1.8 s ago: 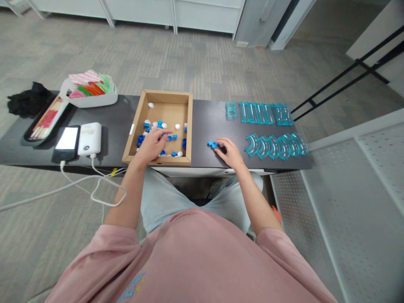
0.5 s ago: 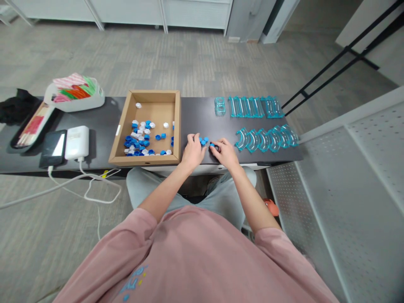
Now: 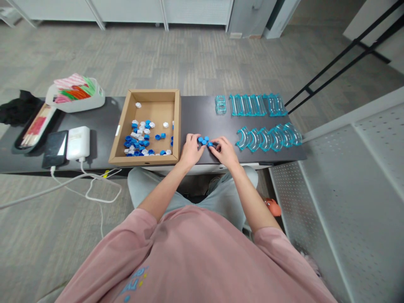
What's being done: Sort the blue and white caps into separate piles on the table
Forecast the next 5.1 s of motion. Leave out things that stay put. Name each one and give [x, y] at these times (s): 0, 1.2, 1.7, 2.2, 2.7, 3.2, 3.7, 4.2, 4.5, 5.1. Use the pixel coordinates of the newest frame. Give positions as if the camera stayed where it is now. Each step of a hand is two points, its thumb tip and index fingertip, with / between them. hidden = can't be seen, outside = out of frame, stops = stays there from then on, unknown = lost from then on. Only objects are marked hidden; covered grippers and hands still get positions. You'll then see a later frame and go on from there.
blue cap: [201, 140] [201, 140] [197, 140] [192, 139] stops
blue cap: [206, 139] [206, 139] [202, 138] [197, 138] stops
blue cap: [210, 144] [209, 142] [205, 142] [200, 142] stops
blue cap: [158, 136] [158, 136] [158, 136] [169, 128] [181, 118] [212, 132] [210, 137] [206, 137] [203, 137] [197, 136]
blue cap: [163, 136] [163, 136] [163, 136] [163, 136] [163, 136] [163, 136] [163, 136] [163, 136] [162, 137] [214, 141]
left hand: [202, 146]/[202, 138] [204, 151]/[204, 138] [89, 140]/[90, 133] [117, 143]/[120, 142] stops
right hand: [209, 147]/[208, 144] [210, 145]/[209, 140] [177, 139]/[176, 137] [159, 138]/[156, 137] [182, 125]/[183, 118] [211, 136]/[214, 131] [211, 146]/[210, 135] [184, 135]/[179, 129] [165, 138]/[162, 138] [211, 143]/[216, 139]

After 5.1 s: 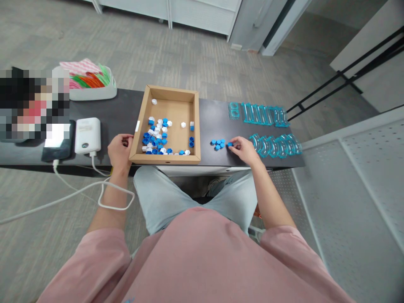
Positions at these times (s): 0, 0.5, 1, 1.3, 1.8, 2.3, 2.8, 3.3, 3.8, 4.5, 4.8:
blue cap: [191, 144] [191, 144] [190, 138] [189, 134] [234, 135] [225, 136] [224, 137] [223, 138] [223, 139] hidden hidden
blue cap: [181, 152] [181, 152] [181, 152] [181, 152] [181, 152] [181, 152] [181, 152] [179, 151] [231, 135] hidden hidden
blue cap: [191, 140] [191, 140] [191, 140] [191, 140] [191, 140] [191, 140] [191, 140] [191, 140] [191, 140] [191, 140] [201, 133]
right hand: [226, 147]/[230, 144] [211, 139]/[207, 135] [181, 144]/[180, 147] [191, 137]/[184, 136] [230, 138]/[230, 134] [223, 137]/[223, 137] [201, 136]/[197, 134] [181, 151]/[180, 151] [228, 139]/[228, 135] [202, 134]/[196, 131] [189, 138]/[186, 136]

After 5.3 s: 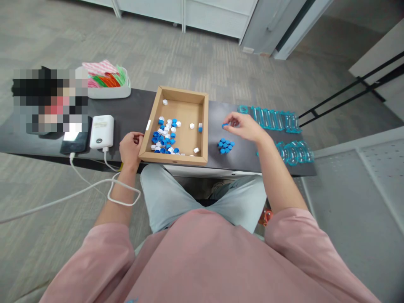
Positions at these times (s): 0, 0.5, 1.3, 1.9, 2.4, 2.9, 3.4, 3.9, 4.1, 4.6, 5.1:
blue cap: [225, 125] [235, 148] [233, 148] [233, 148] [233, 148] hidden hidden hidden hidden hidden hidden
blue cap: hidden hidden [175, 149] [237, 135] [229, 138] [229, 138] [229, 138] [229, 138] [229, 138] [229, 138] hidden
blue cap: hidden hidden hidden hidden hidden [172, 140] [211, 126] [233, 145] [233, 146] [233, 146] hidden
right hand: [222, 130]/[223, 127] [233, 152]/[235, 147] [176, 151]/[173, 150] [235, 138]/[239, 135] [233, 140]/[234, 137] [175, 143]/[171, 141] [210, 130]/[207, 126] [236, 147]/[233, 138] [236, 139]/[232, 130] [171, 142]/[164, 140] [208, 135]/[208, 129]

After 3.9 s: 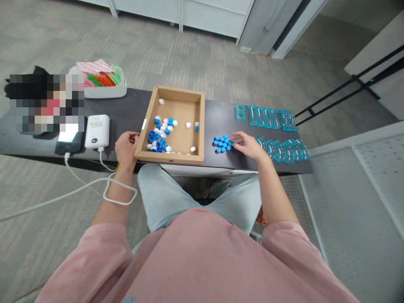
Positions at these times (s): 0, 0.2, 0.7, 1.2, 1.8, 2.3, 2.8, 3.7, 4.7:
blue cap: hidden hidden hidden [207, 128] [234, 142] [236, 139] [234, 139] hidden hidden
right hand: [233, 145]/[230, 137] [233, 138]/[229, 129] [168, 141]/[161, 140] [204, 134]/[205, 128] [236, 147]/[230, 137] [234, 142]/[235, 138] [233, 143]/[232, 137] [190, 136]/[185, 134] [239, 137]/[237, 134]

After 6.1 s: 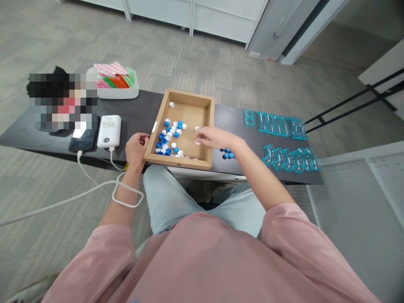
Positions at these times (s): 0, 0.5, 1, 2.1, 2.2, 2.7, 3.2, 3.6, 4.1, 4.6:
white cap: [198, 141] [221, 122] hidden [223, 122] stops
white cap: [197, 129] [197, 129] [197, 129] [231, 118] [233, 120] [228, 122] stops
white cap: hidden hidden hidden hidden hidden hidden hidden [191, 127] [233, 119] [228, 121]
right hand: [197, 141]/[196, 142] [217, 119]/[220, 121] [214, 114]/[213, 113] [225, 119]/[228, 120] [229, 122]/[231, 121] [225, 125]/[230, 124] [202, 125]/[201, 126] [194, 127]/[192, 128] [230, 121]/[232, 121] [224, 121]/[225, 119]

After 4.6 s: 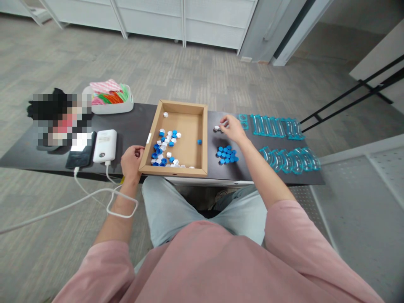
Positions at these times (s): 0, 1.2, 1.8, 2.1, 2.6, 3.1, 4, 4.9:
white cap: [179, 135] [231, 125] [228, 130] [228, 130] [228, 130] [228, 130] [222, 122] [222, 123]
white cap: hidden hidden hidden [170, 140] [215, 127] [229, 133] [218, 127] [218, 129]
left hand: [141, 151]/[144, 151] [140, 151]/[143, 150] [141, 151]/[143, 150] [141, 150]/[144, 151] [141, 151]/[143, 150] [140, 151]/[142, 151] [140, 151]/[142, 150] [169, 137]/[170, 133]
right hand: [217, 127]/[218, 125] [229, 126]/[231, 125] [197, 132]/[191, 129] [176, 142]/[171, 143] [211, 127]/[213, 126] [224, 137]/[228, 128] [222, 128]/[224, 122] [240, 140]/[229, 142]

